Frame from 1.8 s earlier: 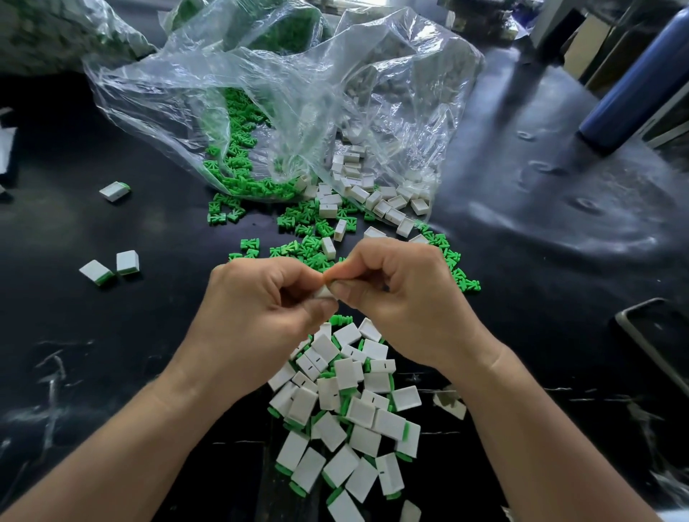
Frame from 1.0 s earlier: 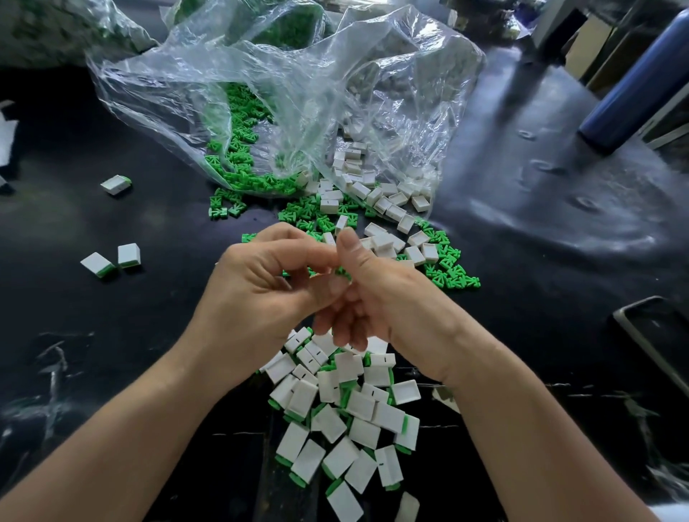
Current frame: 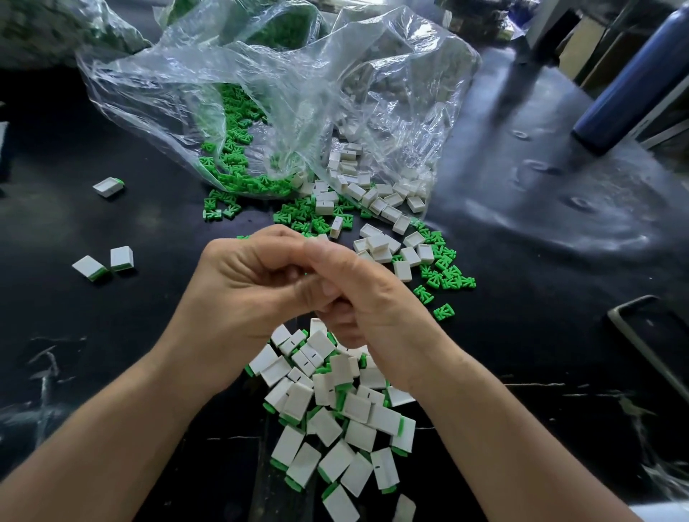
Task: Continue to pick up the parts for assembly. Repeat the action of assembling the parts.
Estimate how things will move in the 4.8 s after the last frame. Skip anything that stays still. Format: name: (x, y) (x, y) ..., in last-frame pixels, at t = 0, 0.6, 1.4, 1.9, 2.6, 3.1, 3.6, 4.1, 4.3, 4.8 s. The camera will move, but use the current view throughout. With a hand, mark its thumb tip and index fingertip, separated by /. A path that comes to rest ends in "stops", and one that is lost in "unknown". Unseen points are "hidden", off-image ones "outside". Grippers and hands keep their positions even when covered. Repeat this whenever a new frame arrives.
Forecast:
white plastic housing with green insert: hidden hidden (331, 286) (324, 287) (321, 289) (333, 277) (359, 434) stops
white plastic housing: (365, 259) (365, 259) (365, 259) (365, 259) (365, 259) (365, 260) (365, 261) (368, 266) (376, 269) (325, 271)
left hand: (337, 292)/(348, 278) (350, 292)/(344, 279) (324, 274)/(353, 278) (321, 274)/(346, 284) (324, 287)/(346, 295) (330, 279)/(354, 270) (380, 322)/(377, 331) (368, 311)/(371, 319) (363, 307)/(369, 316) (336, 278)/(335, 276)
right hand: (301, 247)/(314, 300) (301, 229)/(297, 311) (316, 227)/(291, 321) (315, 233)/(287, 313) (307, 236)/(268, 279) (350, 216)/(340, 304) (372, 263)/(349, 232) (368, 267)/(351, 242) (371, 266)/(358, 248) (318, 290)/(316, 252)

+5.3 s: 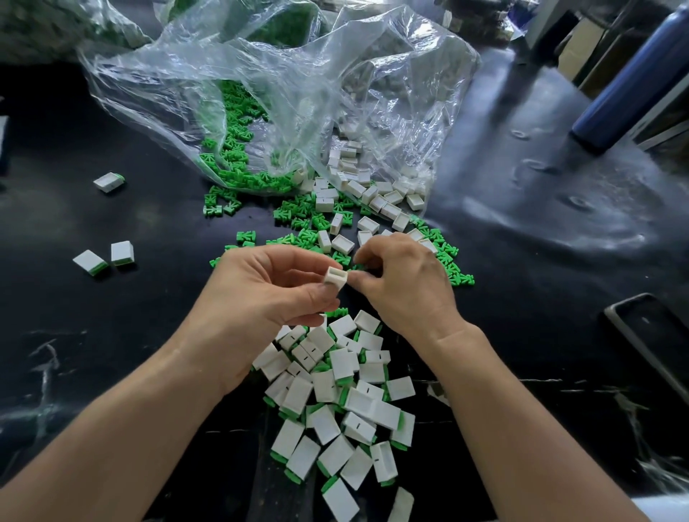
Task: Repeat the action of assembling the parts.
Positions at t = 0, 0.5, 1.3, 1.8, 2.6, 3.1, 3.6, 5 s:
white plastic housing: (335, 279) (325, 269) (326, 273) (326, 275) (313, 297) (318, 271) (326, 277) (335, 278)
green plastic clip: (356, 268) (347, 254) (334, 264) (333, 270) (319, 296) (327, 269) hidden (338, 273)
left hand: (341, 294)/(350, 275) (323, 275)/(337, 264) (337, 283)/(343, 272) (335, 286)/(339, 276) (322, 300)/(326, 302) (334, 280)/(337, 271) (342, 276)/(304, 308) (350, 288)/(359, 256)
right hand: (338, 266)/(348, 258) (344, 249)/(338, 238) (327, 259)/(325, 251) (329, 268)/(331, 263) (316, 291)/(316, 292) (324, 253)/(334, 292) (328, 264)/(348, 296) (333, 250)/(317, 306)

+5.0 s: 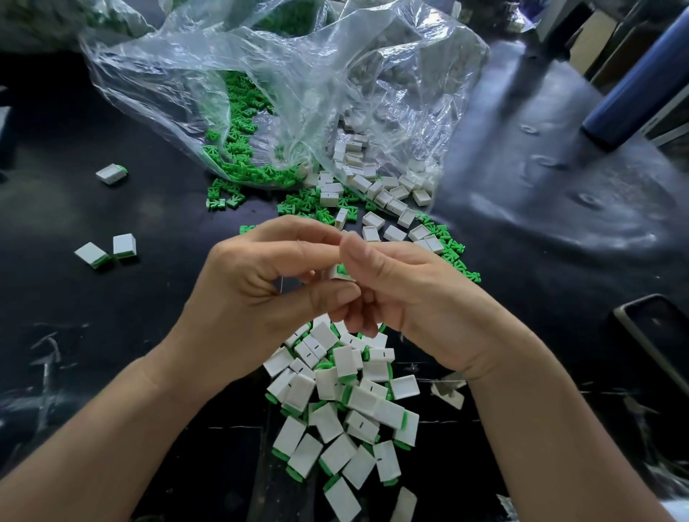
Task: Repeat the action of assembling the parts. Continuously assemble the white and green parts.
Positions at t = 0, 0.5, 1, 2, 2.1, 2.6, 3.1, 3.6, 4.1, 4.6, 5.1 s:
white plastic housing: (340, 274) (322, 259) (323, 254) (331, 268) (332, 280) hidden hidden hidden (329, 270) (342, 282) (330, 338)
green plastic clip: (342, 269) (327, 255) (332, 250) (328, 256) hidden hidden hidden hidden hidden hidden (314, 333)
left hand: (355, 285)/(365, 252) (339, 266)/(341, 243) (360, 270)/(360, 247) (330, 276)/(360, 246) (336, 270)/(374, 252) (352, 301)/(364, 256) (344, 280)/(360, 254) (327, 266)/(354, 251) (345, 285)/(361, 256) (300, 224)/(309, 267) (323, 256)/(336, 281)
right hand: (338, 246)/(321, 303) (320, 215)/(334, 291) (331, 212)/(275, 283) (334, 246)/(290, 274) (326, 245)/(286, 267) (318, 262)/(317, 293) (316, 252)/(286, 267) (317, 242)/(284, 246) (320, 239)/(287, 267) (317, 288)/(311, 284) (354, 265)/(357, 274)

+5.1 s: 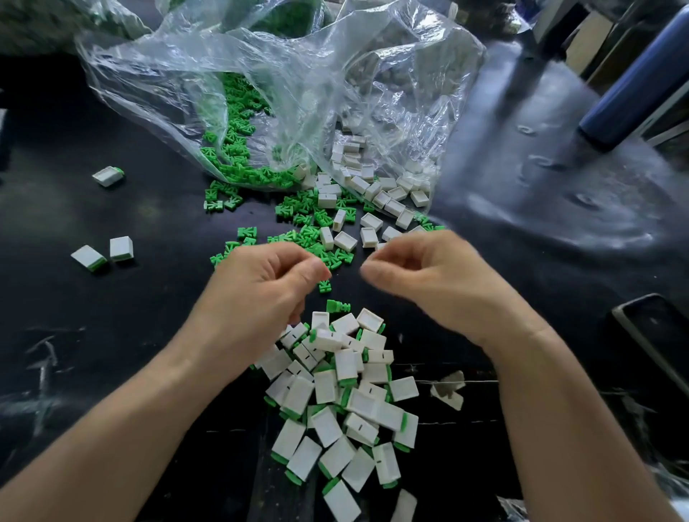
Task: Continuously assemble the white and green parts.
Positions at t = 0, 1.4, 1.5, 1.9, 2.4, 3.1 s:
white plastic housing: hidden (299, 250) (305, 253) (316, 263) (319, 265) (325, 268)
green plastic clip: (343, 256) (343, 256) (343, 256) (358, 262) (357, 244) (340, 259)
left hand: (321, 258)/(335, 283) (315, 258)/(319, 246) (321, 265)/(323, 249) (332, 277)/(339, 260) (335, 276)/(335, 256) (341, 279)/(345, 265)
right hand: (352, 267)/(355, 275) (354, 252)/(330, 238) (352, 255)/(329, 234) (350, 262)/(347, 246) (354, 244)/(352, 232) (335, 258)/(336, 250)

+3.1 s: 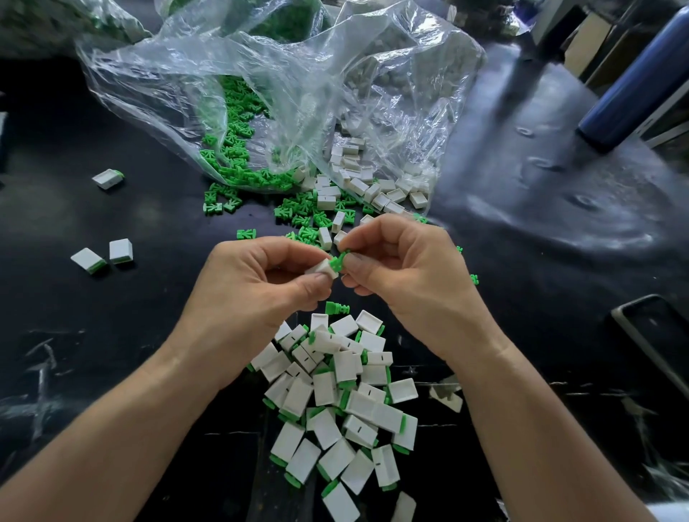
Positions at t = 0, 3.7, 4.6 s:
left hand: (340, 281)/(344, 267) (361, 294)/(350, 255) (358, 292)/(351, 255)
right hand: (334, 260)/(335, 252) (341, 240)/(328, 299) (313, 264)/(302, 291)

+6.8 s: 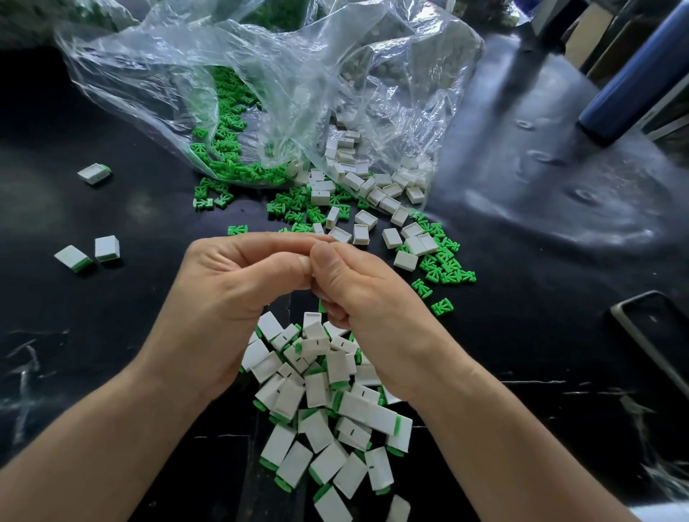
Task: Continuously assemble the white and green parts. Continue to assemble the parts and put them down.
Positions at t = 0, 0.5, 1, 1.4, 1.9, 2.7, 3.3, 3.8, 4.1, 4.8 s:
white plastic housing: hidden (316, 270) (331, 279) (314, 396) stops
green plastic clip: hidden (316, 257) (322, 292) (314, 417) stops
white plastic housing: (406, 260) (406, 260) (406, 260) (405, 259) (405, 259) (296, 254) (302, 264) (297, 270) (306, 263) (313, 271)
green plastic clip: hidden hidden (314, 283) (314, 283) (314, 283) (314, 283) (327, 266) (337, 252) (344, 243) (326, 260)
left hand: (324, 274)/(351, 253) (319, 268)/(354, 256) (285, 245)/(315, 227) (320, 245)/(310, 271) (300, 242)/(317, 276) (302, 252)/(307, 232) (311, 278)/(316, 249) (328, 288)/(327, 257) (324, 283)/(330, 259) (330, 288)/(345, 258)
right hand: (304, 244)/(269, 250) (309, 240)/(288, 291) (316, 280)/(319, 278) (370, 248)/(369, 250) (398, 257)/(398, 247) (321, 265)/(302, 256) (328, 279)/(318, 266) (342, 257)/(339, 244) (340, 241)/(338, 225) (320, 256)/(319, 247)

